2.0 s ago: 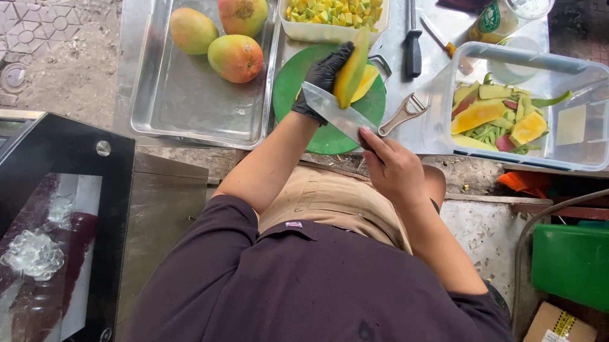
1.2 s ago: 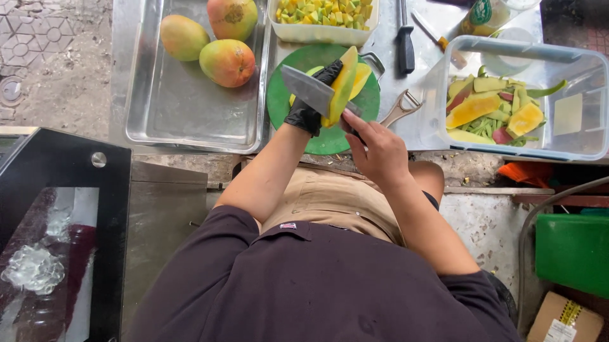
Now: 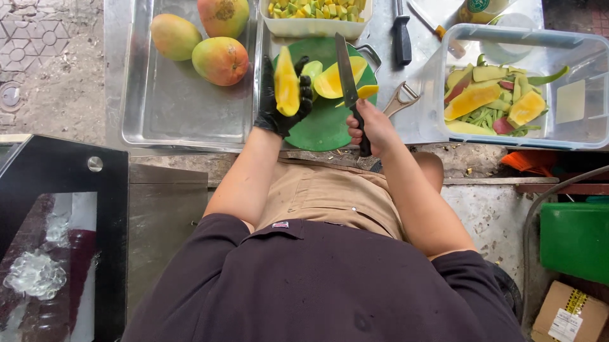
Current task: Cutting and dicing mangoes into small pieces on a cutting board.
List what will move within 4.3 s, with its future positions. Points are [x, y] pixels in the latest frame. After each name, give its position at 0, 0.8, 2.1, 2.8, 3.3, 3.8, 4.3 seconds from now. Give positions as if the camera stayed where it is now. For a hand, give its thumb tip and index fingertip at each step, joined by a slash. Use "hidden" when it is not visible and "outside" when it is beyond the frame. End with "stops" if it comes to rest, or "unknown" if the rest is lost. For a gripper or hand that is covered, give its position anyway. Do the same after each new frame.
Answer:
large black-handled kitchen knife: [350, 90] [310, 112] [300, 89] [309, 80] [385, 71] [369, 140] [379, 110]
mango core with pit: [286, 82] [283, 63] [328, 86] [312, 115] [303, 98] [483, 82] [458, 117]
curved mango slice: hidden hidden [326, 109] [328, 115] [401, 80] [400, 88] [400, 95]
left hand: [270, 60]/[306, 61] [270, 45]/[283, 29] [323, 64]/[342, 69] [322, 70]/[331, 71] [324, 83]/[340, 73] [502, 47]/[502, 37] [363, 93]/[368, 85]
right hand: [360, 97]/[354, 107] [336, 144]/[338, 107] [331, 124]/[335, 83] [342, 118]/[335, 83] [394, 86]/[387, 97] [374, 119]/[370, 138] [388, 119]/[382, 135]

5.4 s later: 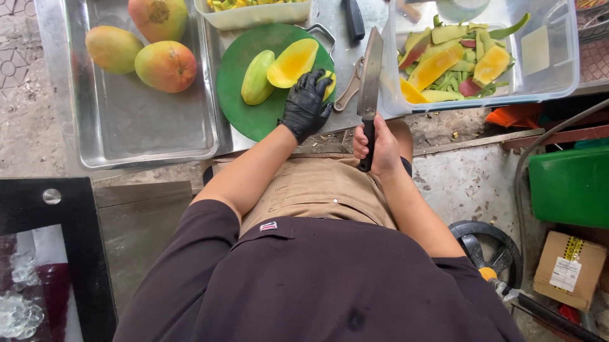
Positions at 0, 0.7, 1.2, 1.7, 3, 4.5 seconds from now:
large black-handled kitchen knife: [369, 95] [323, 116] [305, 118] [299, 117] [289, 114] [285, 119]
thin mango slice: [325, 76] [286, 99] [285, 103] [277, 107] stops
curved mango slice: [330, 87] [288, 109] [286, 111] [282, 114] [280, 115] [279, 118]
left hand: [328, 105]/[331, 84] [282, 120]/[279, 91] [284, 118]/[275, 99] [282, 121]/[267, 102] [275, 125]/[266, 109] [273, 129]/[268, 113]
right hand: [377, 115]/[365, 115] [339, 140]/[337, 122] [331, 143]/[316, 117] [324, 141]/[309, 114] [316, 141]/[300, 114] [314, 145]/[297, 119]

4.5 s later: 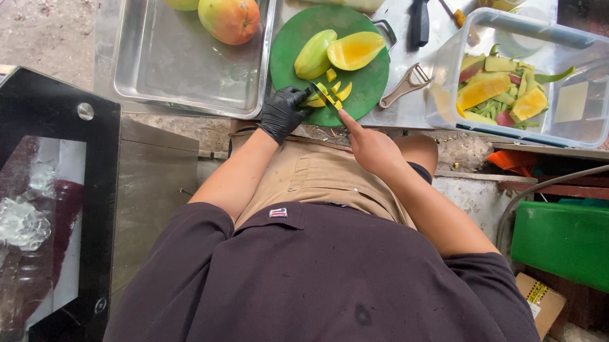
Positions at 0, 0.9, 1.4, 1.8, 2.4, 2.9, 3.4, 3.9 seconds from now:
large black-handled kitchen knife: [332, 104] [351, 104] [376, 118] [355, 116] [343, 120] [352, 69] [378, 77] [374, 110]
bunch of diced mango pieces: [335, 91] [333, 85] [331, 91] [339, 89] [335, 86] [345, 16] [327, 81] [327, 81]
left hand: [310, 111]/[311, 94] [311, 95]/[310, 85] [334, 113]/[321, 76] [356, 106]/[333, 60] [340, 86]/[342, 72] [349, 23]/[355, 3] outside [318, 11]/[325, 7]
right hand: [353, 137]/[343, 107] [367, 137]/[346, 112] [392, 151]/[387, 127] [364, 130]/[362, 109] [347, 125]/[343, 103] [355, 82]/[355, 54] [393, 97]/[389, 72] [387, 130]/[386, 107]

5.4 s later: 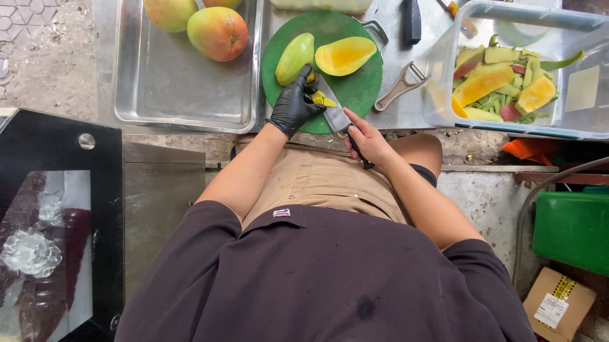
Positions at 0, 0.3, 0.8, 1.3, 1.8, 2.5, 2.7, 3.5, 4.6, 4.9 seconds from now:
large black-handled kitchen knife: [337, 117] [340, 121] [354, 38] outside [404, 48] [375, 102] [346, 114] [324, 77] [338, 70] [339, 76]
yellow mango half: [345, 55] [345, 55] [345, 55] [345, 55] [345, 55] [334, 60] [319, 44] [326, 78] [297, 56] [292, 54]
bunch of diced mango pieces: [322, 99] [326, 98] outside hidden hidden hidden hidden hidden hidden hidden
long mango strip: hidden hidden hidden hidden hidden hidden hidden hidden [355, 59] [342, 38]
left hand: [326, 106]/[310, 67] [329, 110]/[319, 78] [339, 7]/outside [302, 90]/[310, 91] [340, 4]/outside [333, 39]/[336, 38] [304, 23]/[314, 21] [310, 57]/[320, 54] [282, 28]/[297, 28] [276, 29]/[288, 19]
right hand: [350, 129]/[344, 109] [352, 130]/[347, 111] [363, 49]/[362, 21] [377, 35]/[378, 6] [398, 75]/[409, 49] [379, 124]/[377, 102] [356, 144]/[361, 116] [343, 110]/[348, 76] [351, 72]/[350, 88] [353, 82]/[345, 64]

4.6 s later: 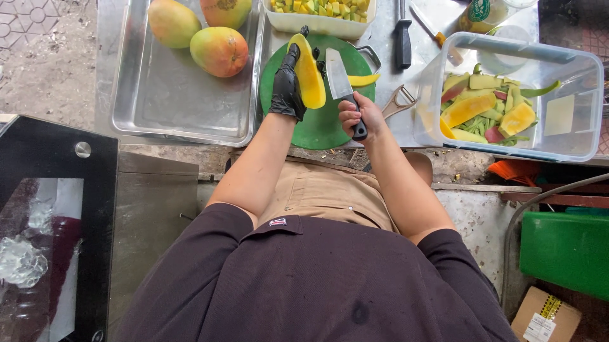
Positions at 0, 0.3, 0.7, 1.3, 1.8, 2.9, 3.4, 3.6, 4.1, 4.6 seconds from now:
large black-handled kitchen knife: [344, 87] [345, 93] [338, 133] [331, 108] [322, 83] [371, 81] [358, 110] [349, 128] [347, 124] [342, 96]
yellow mango half: [307, 73] [303, 72] [307, 67] [323, 82] [329, 91] [327, 100] [320, 59] [324, 55] [327, 52] [339, 69]
long mango strip: [364, 80] [357, 60] stops
left hand: [293, 46]/[307, 46] [286, 46]/[298, 37] [286, 42]/[294, 30] [309, 56]/[320, 49] [316, 63]/[327, 56] [340, 106]/[325, 90] [313, 46]/[317, 40] [312, 26]/[325, 9] [305, 25]/[317, 15] [326, 43]/[340, 39]
right hand: [356, 89]/[354, 105] [358, 100]/[351, 82] [351, 153]/[350, 123] [341, 129]/[345, 98] [343, 125]/[346, 94] [377, 110]/[392, 78] [368, 135]/[373, 106] [362, 155]/[362, 121] [358, 152]/[360, 119] [350, 122]/[360, 89]

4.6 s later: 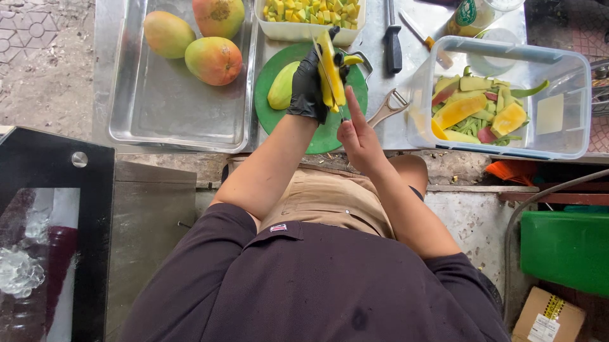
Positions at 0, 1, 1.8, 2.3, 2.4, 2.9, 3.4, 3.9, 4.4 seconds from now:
large black-handled kitchen knife: [334, 97] [331, 56] [405, 65] [410, 79] [411, 91] [400, 109] [389, 121] [386, 127] [383, 126]
yellow mango half: [330, 71] [342, 86] [333, 83] [352, 68] [354, 69] [346, 71] [342, 70] [342, 70] [354, 75]
long mango strip: [352, 60] [352, 60] [352, 60] [352, 60] [361, 49] [352, 58] stops
long mango strip: [334, 107] [334, 107] [334, 107] [334, 107] [334, 107] [334, 107] [334, 107] [333, 118] [323, 119]
left hand: [317, 47]/[331, 43] [303, 51]/[352, 56] [331, 108]/[320, 94] [343, 70]/[338, 59] [347, 65]/[341, 52] [343, 88]/[332, 63] [320, 101]/[323, 65] [332, 122]/[333, 110] [333, 80]/[342, 76]
right hand: [342, 122]/[351, 90] [352, 112]/[360, 77] [401, 99]/[438, 65] [407, 118]/[443, 90] [406, 122]/[439, 95] [399, 135]/[423, 111] [392, 145]/[413, 122] [387, 150]/[407, 125] [385, 150]/[404, 123]

